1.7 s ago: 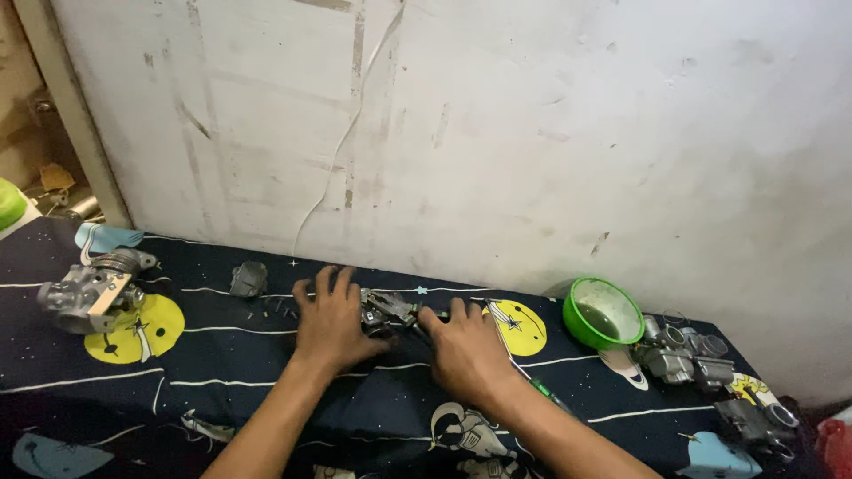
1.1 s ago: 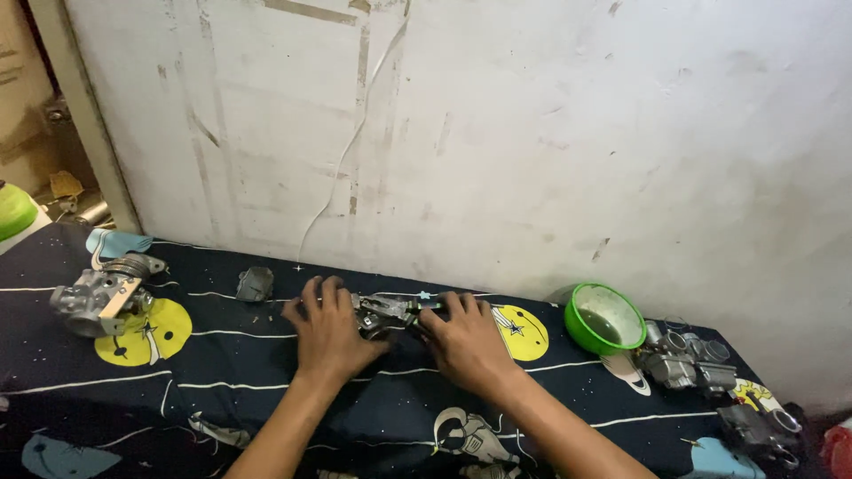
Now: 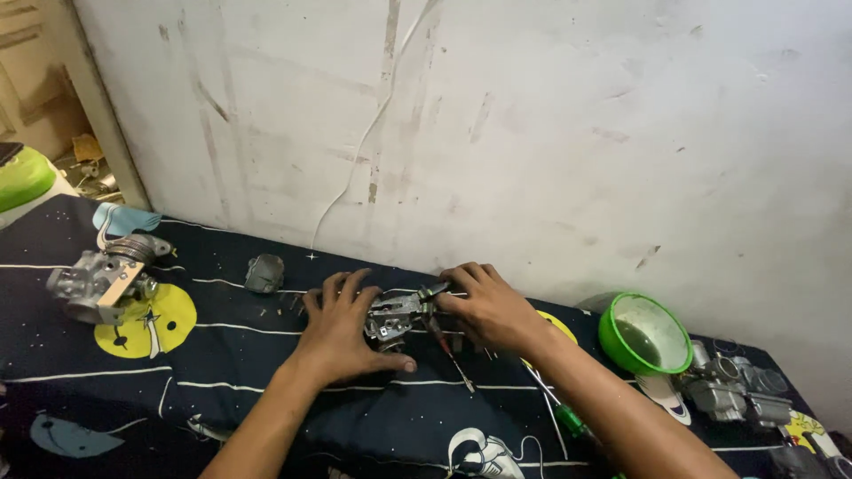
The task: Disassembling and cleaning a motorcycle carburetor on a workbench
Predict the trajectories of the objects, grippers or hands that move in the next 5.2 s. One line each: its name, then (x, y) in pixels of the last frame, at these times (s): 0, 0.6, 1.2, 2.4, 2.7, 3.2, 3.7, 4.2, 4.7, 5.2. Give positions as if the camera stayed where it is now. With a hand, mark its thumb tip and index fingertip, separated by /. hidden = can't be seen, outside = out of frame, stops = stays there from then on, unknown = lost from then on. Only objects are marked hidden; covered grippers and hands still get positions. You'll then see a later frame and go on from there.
pliers with green and black handles: (426, 305) (430, 305) (434, 311) (488, 313) (540, 340) (639, 409) (649, 435) stops
left hand: (414, 372)/(378, 297) (415, 362)/(377, 299) (416, 354)/(374, 301) (465, 356)/(444, 286) (514, 370)/(509, 313) (602, 386)/(611, 373) (618, 402)/(617, 392) (616, 398)/(617, 392) (612, 401)/(611, 392) (609, 399)/(605, 389)
right hand: (454, 316)/(438, 302) (457, 311)/(440, 289) (458, 330)/(438, 296) (499, 344)/(519, 332) (560, 373)/(574, 363) (667, 440)/(677, 403) (675, 464)/(685, 432) (670, 455)/(672, 427) stops

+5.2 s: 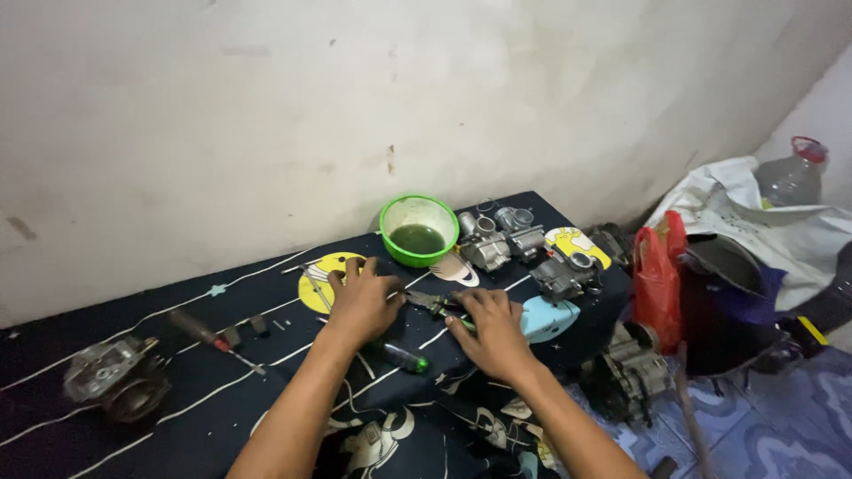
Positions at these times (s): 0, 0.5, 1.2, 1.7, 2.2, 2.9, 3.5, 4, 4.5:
left hand: (396, 301)/(393, 293) (304, 314)/(300, 301) (174, 369)/(164, 344) (50, 399)/(28, 375) outside outside outside outside outside
right hand: (448, 321)/(448, 297) (372, 324)/(372, 303) (260, 340)/(266, 323) (175, 363)/(176, 344) (62, 409)/(56, 384) outside outside outside outside

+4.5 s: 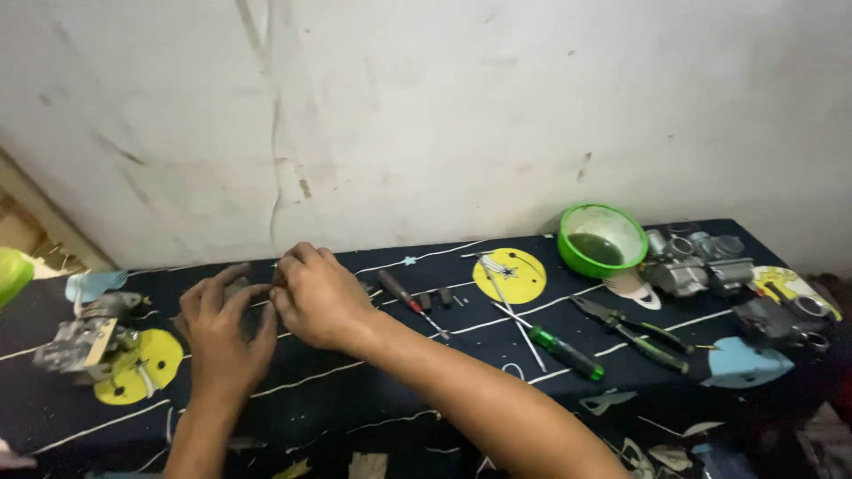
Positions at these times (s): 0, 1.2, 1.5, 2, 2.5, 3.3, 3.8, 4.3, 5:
left hand: (270, 308)/(269, 291) (589, 250)/(590, 240) (598, 240)/(598, 232) (602, 238)/(594, 233) (601, 249)/(595, 234) (607, 248)/(600, 232) (600, 252)/(595, 233) stops
right hand: (275, 292)/(281, 284) (602, 242)/(607, 236) (615, 234)/(619, 231) (611, 237)/(615, 235) (611, 249)/(608, 248) (611, 252)/(616, 235) (608, 254)/(612, 241) stops

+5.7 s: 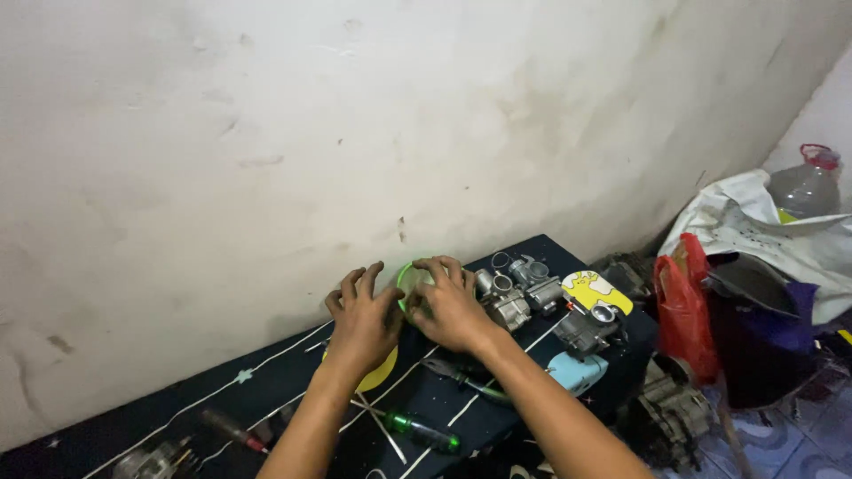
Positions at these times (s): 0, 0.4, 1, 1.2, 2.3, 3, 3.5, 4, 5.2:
open silver carburetor body: (153, 464) (153, 464) (153, 464) (153, 464) (153, 464) (153, 464) (153, 464) (153, 464) outside
tiny brass jet: hidden (355, 330) (228, 407) (189, 430) outside outside outside outside outside
left hand: (395, 314)/(398, 301) (346, 345)/(345, 336) (232, 422)/(225, 407) (196, 441)/(191, 432) outside outside outside outside outside
right hand: (415, 313)/(418, 306) (359, 341)/(364, 334) (230, 417)/(228, 406) (188, 437)/(188, 431) outside outside outside outside outside

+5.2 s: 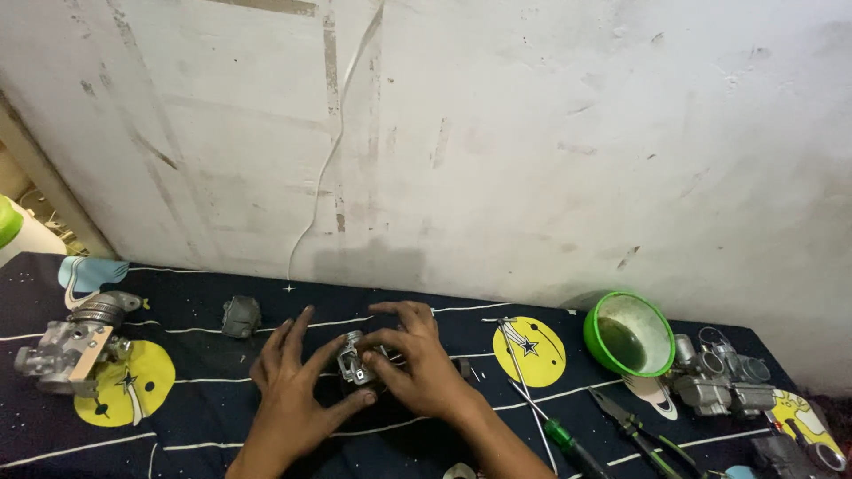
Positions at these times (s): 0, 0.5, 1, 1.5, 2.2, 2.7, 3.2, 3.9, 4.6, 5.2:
open silver carburetor body: (359, 363) (360, 362) (360, 362) (360, 353) (360, 345) (359, 349) stops
left hand: (371, 399)/(350, 340) (364, 394)/(350, 351) (364, 392)/(344, 342) (367, 389)/(353, 331) (370, 389)/(350, 322) stops

